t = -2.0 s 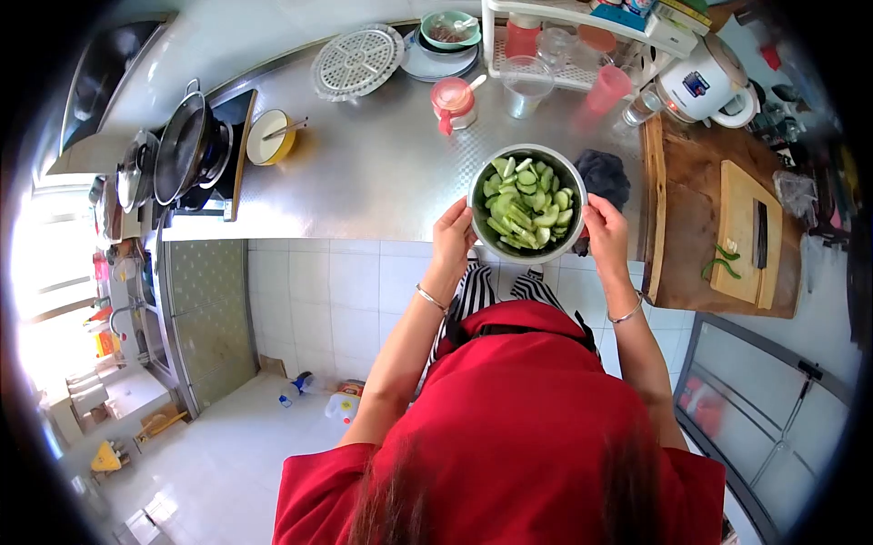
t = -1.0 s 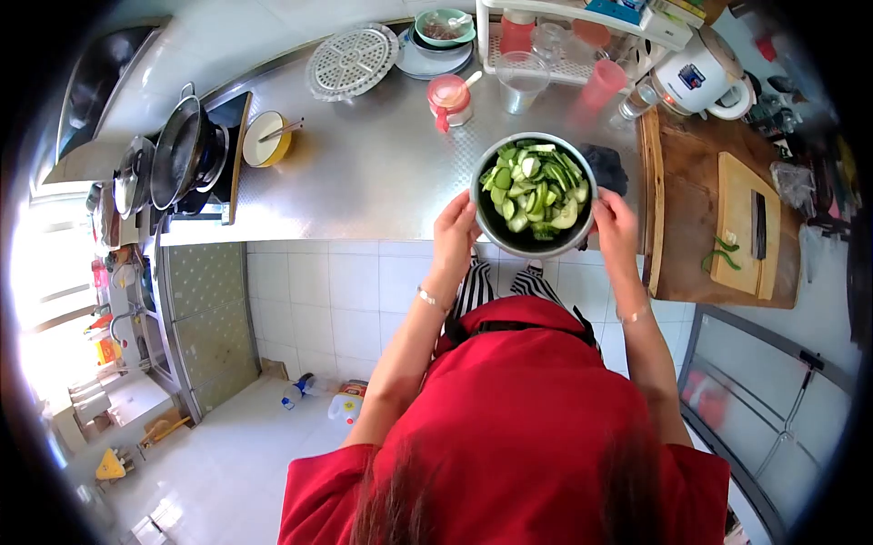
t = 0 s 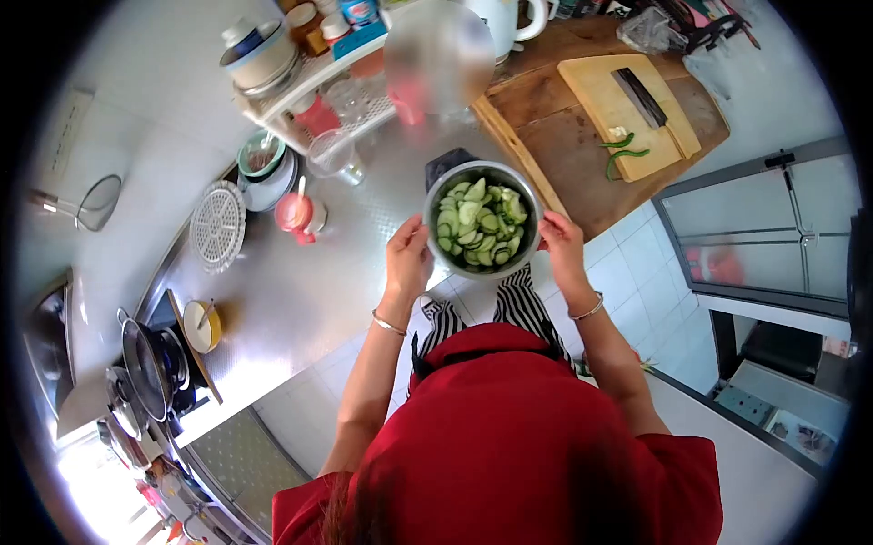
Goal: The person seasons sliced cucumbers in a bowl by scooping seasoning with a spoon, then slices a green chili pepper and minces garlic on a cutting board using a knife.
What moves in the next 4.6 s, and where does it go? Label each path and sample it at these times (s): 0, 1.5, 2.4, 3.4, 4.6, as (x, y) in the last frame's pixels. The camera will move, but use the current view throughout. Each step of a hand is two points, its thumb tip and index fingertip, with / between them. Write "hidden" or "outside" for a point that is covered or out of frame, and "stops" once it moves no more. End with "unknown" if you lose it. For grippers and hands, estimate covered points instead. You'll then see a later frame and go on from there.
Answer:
steel bowl of sliced cucumbers: (482, 219) (568, 127) stops
cleaver with wooden handle: (641, 99) (649, 97) (670, 95) (668, 104) (665, 106)
green chili peppers: (621, 150) (621, 150) (647, 121) (646, 116) hidden
left hand: (426, 226)/(429, 213) (636, 172)/(637, 159) (659, 125)/(657, 121) (659, 117)/(658, 116) (650, 123)/(649, 121)
right hand: (542, 219)/(537, 213) (674, 139)/(680, 119) (698, 125)/(698, 117) (697, 124)/(697, 117) (692, 125)/(691, 119)

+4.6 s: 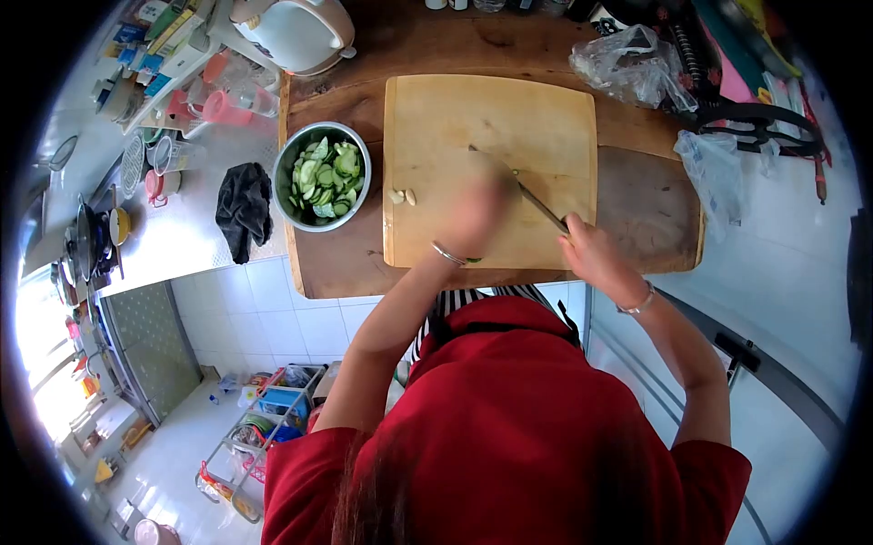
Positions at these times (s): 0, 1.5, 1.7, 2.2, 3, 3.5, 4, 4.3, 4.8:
cleaver with wooden handle: (522, 188) (508, 196) (505, 189) (503, 200) (497, 204) (491, 202) (481, 199) (488, 208) (480, 204)
left hand: (500, 199)/(498, 197) (491, 206)/(491, 204) (493, 206)/(492, 204) (491, 212)/(492, 207) (484, 213)/(485, 209) (482, 212)/(480, 208) (476, 214)/(475, 213) (475, 219)/(473, 215) (470, 220)/(471, 217)
right hand: (559, 239)/(570, 228) (545, 242)/(555, 231) (550, 246)/(561, 236) (549, 251)/(560, 242) (542, 257)/(553, 246) (534, 254)/(544, 242) (526, 253)/(536, 241) (530, 260)/(541, 249) (523, 258)/(533, 248)

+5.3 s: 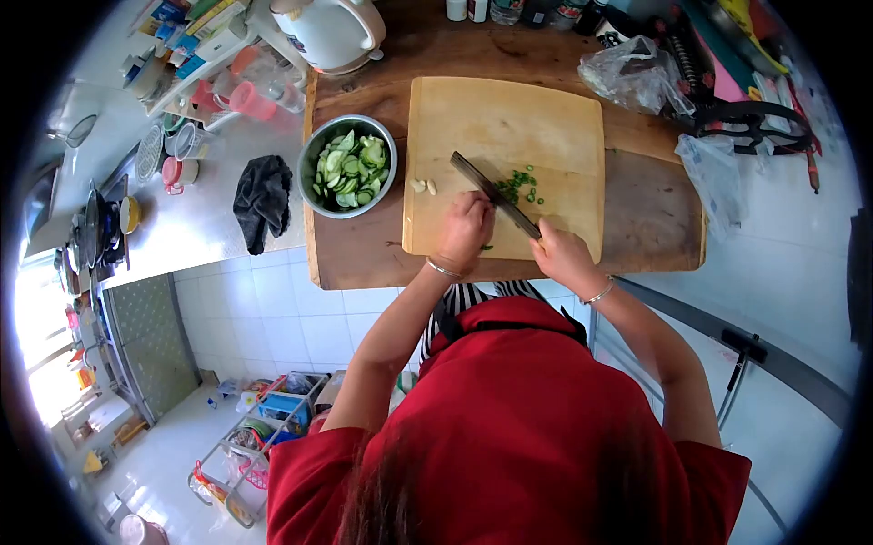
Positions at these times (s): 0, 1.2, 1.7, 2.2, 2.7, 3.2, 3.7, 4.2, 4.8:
cleaver with wooden handle: (494, 193) (501, 184) (498, 183) (503, 188) (504, 192) (519, 182) (505, 191) (503, 193) (498, 201)
right hand: (534, 244)/(543, 232) (539, 232)/(548, 222) (541, 233)/(550, 222) (542, 239)/(552, 229) (543, 242)/(553, 230) (553, 238)/(564, 231) (544, 244)/(553, 233) (542, 244)/(554, 237) (535, 250)/(548, 244)

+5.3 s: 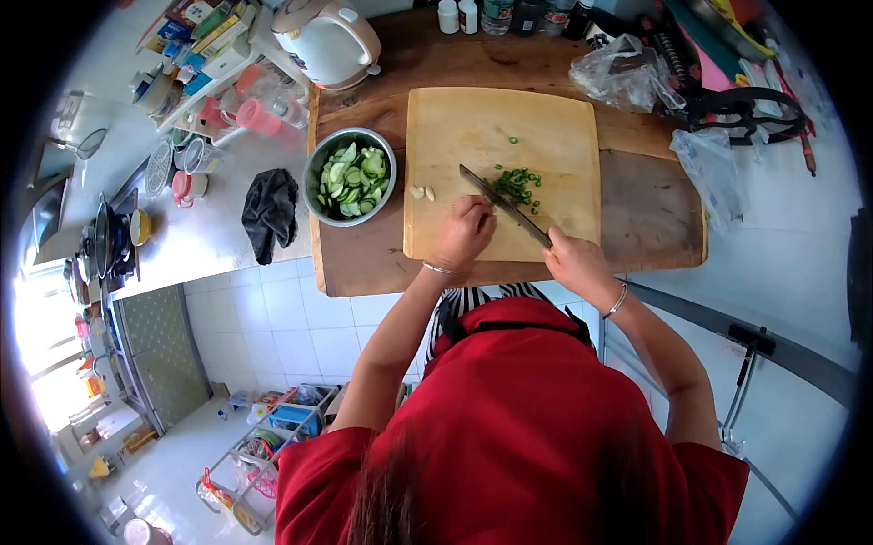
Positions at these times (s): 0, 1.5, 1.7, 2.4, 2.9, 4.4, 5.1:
cleaver with wooden handle: (505, 206) (494, 213) (506, 204) (538, 182) (589, 202) (596, 217) (539, 198)
green chili peppers: (513, 187) (512, 185) (520, 185) (526, 187) (530, 189) (534, 184) (521, 179)
left hand: (491, 215)/(489, 211) (486, 224)/(483, 221) (493, 219)/(493, 213) (488, 157)/(527, 159) (533, 157)/(527, 141) (525, 186)/(525, 178) (532, 185)/(516, 152)
right hand: (547, 250)/(557, 243) (536, 258)/(545, 250) (544, 252)/(553, 244) (552, 228)/(561, 245) (590, 254)/(595, 248) (605, 259)/(604, 266) (535, 240)/(538, 246)

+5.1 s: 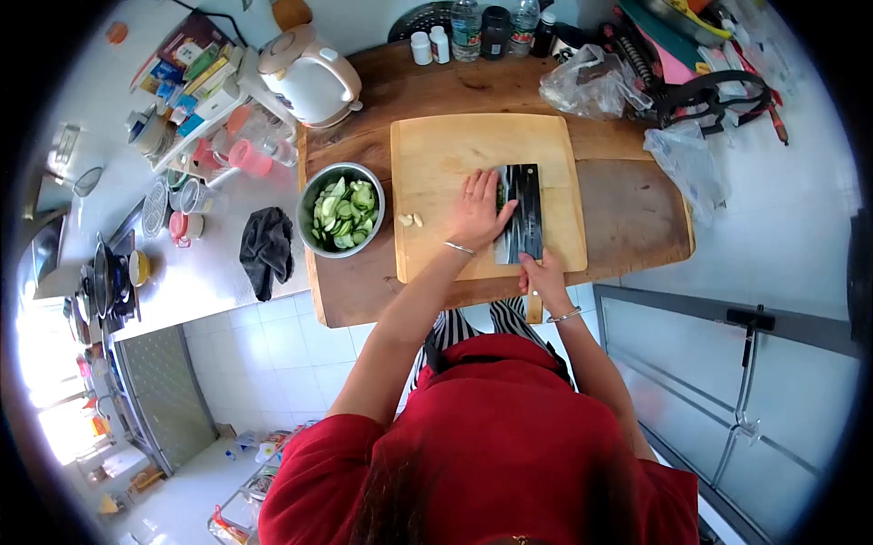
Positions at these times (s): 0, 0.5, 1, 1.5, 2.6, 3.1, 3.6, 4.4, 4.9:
cleaver with wooden handle: (520, 214) (485, 196) (363, 205) (383, 204) (527, 205) (534, 218) (498, 238) (500, 247) (553, 232)
green chili peppers: (501, 198) (474, 185) (344, 200) (345, 214) stops
left hand: (512, 202)/(494, 173) (488, 182)/(467, 163) (348, 191)/(339, 188) (333, 199)/(333, 195) (431, 232)/(440, 219) (476, 234)/(485, 221) (426, 239)/(428, 218) (424, 239)/(425, 218) (444, 246)/(441, 233)
right hand: (520, 254)/(525, 260) (487, 246)/(492, 247) (374, 253)/(381, 251) (397, 247)/(405, 248) (538, 253)/(548, 253) (553, 289)/(568, 281) (497, 302)/(517, 306) (501, 314)/(522, 318) (575, 287)/(590, 270)

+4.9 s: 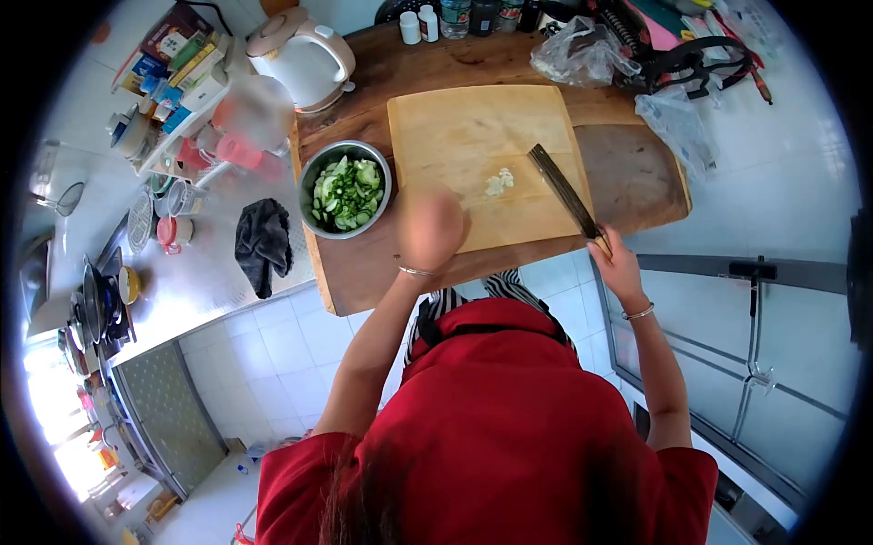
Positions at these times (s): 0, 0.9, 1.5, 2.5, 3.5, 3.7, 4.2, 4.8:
cleaver with wooden handle: (565, 192) (505, 171) (491, 169) (495, 158) (480, 170) (480, 170) (489, 160) (480, 170)
left hand: (457, 215)/(453, 201) (495, 194)/(493, 178) (493, 192)/(488, 181) (478, 205)/(475, 199) (486, 193)/(484, 189) (486, 188)/(484, 186) (483, 198)/(481, 195) (491, 195)/(491, 189)
right hand: (593, 244)/(604, 226) (550, 216)/(561, 208) (532, 217)/(546, 209) (538, 206)/(549, 195) (529, 213)/(541, 203) (526, 220)/(538, 208) (530, 206)/(543, 195) (532, 210)/(540, 193)

